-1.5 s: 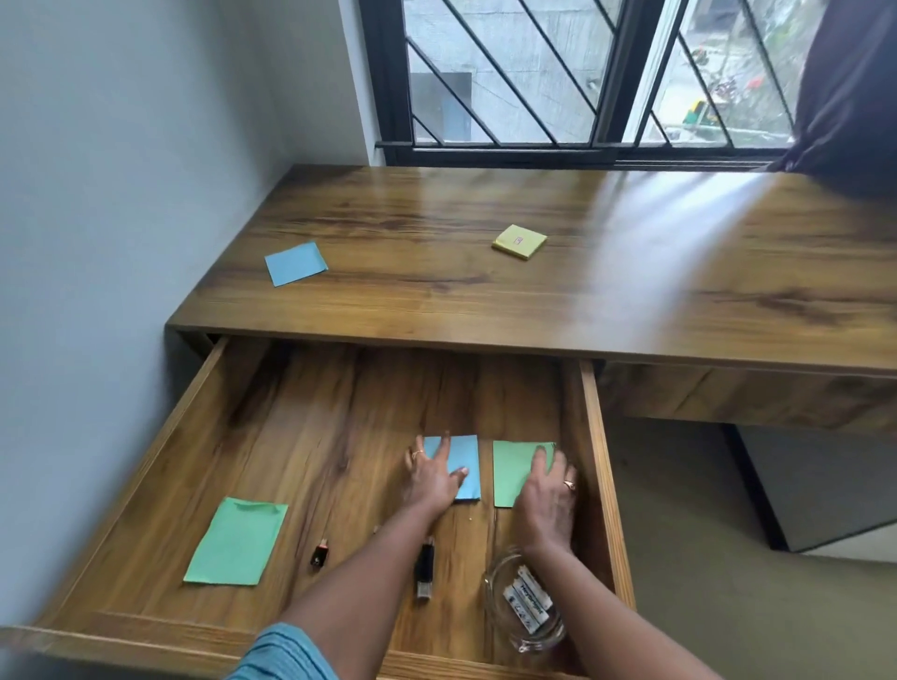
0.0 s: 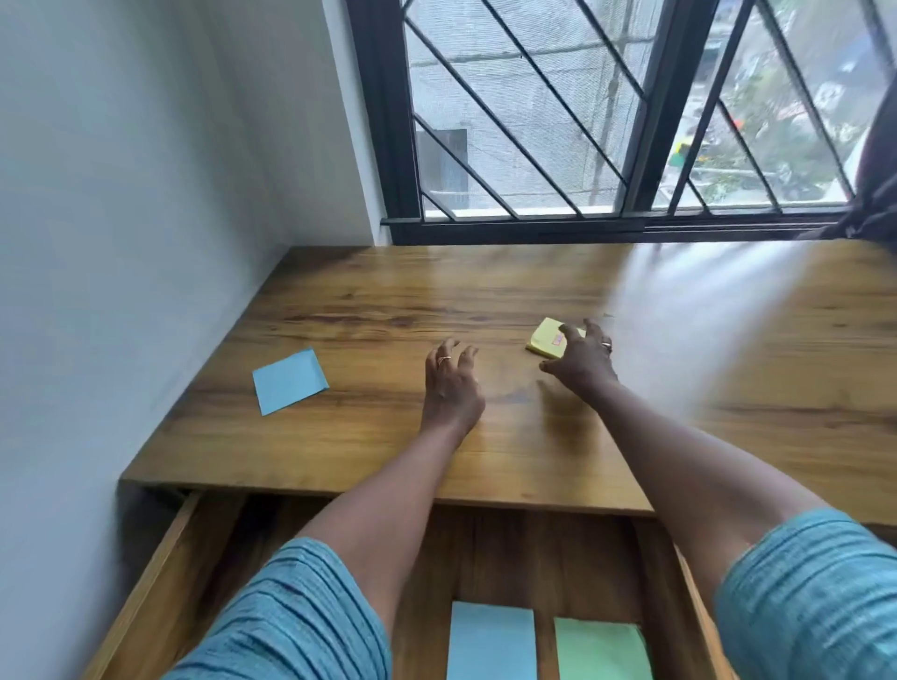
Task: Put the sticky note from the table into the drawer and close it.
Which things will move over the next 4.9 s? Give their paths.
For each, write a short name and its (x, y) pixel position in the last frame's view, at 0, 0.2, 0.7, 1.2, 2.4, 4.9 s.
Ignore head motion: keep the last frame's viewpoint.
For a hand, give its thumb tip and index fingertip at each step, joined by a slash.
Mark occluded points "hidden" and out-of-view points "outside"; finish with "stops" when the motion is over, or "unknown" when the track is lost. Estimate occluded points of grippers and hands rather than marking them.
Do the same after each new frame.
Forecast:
yellow sticky note pad: (552, 338) (548, 337) (455, 365) (427, 398) (362, 668) outside
blue sticky note: (289, 381) (289, 381) (299, 372) (299, 384) (277, 635) outside
wooden desk drawer: (421, 603) (421, 603) (421, 603) (421, 603) (421, 603) (437, 664)
left hand: (465, 377)/(470, 341) (439, 375)/(442, 344) (309, 382)/(273, 353) (318, 387)/(267, 399) (249, 655)/(239, 615) outside
right hand: (543, 366)/(564, 328) (541, 370)/(564, 327) (431, 400)/(478, 354) (413, 433)/(453, 377) (325, 679)/(400, 631) outside

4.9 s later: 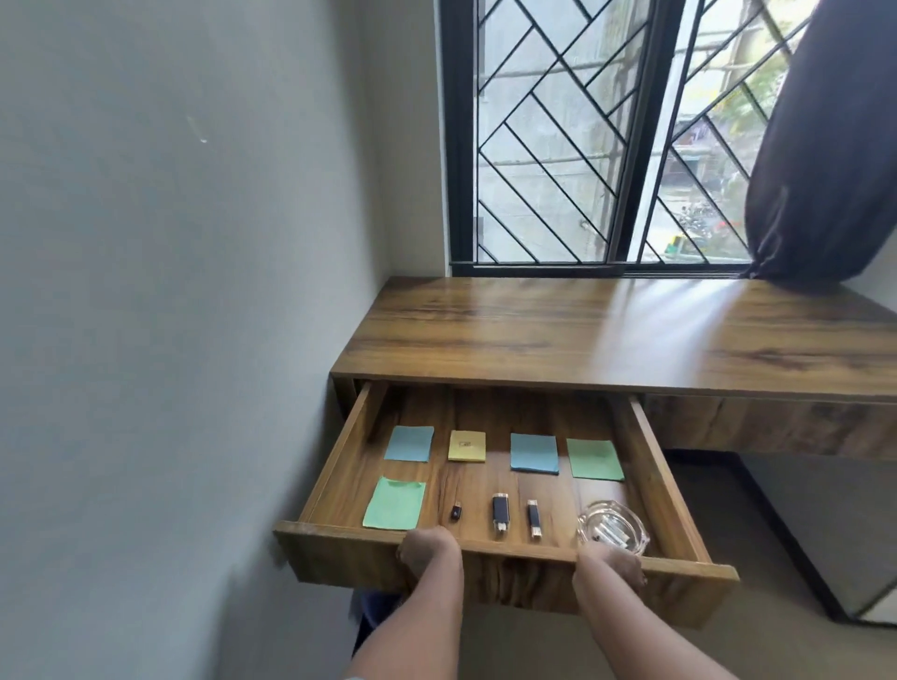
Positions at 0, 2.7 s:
wooden desk drawer: (498, 498) (562, 407)
left hand: (442, 543)/(437, 545) (511, 355)/(507, 365)
right hand: (625, 570)/(619, 583) (592, 380)/(595, 389)

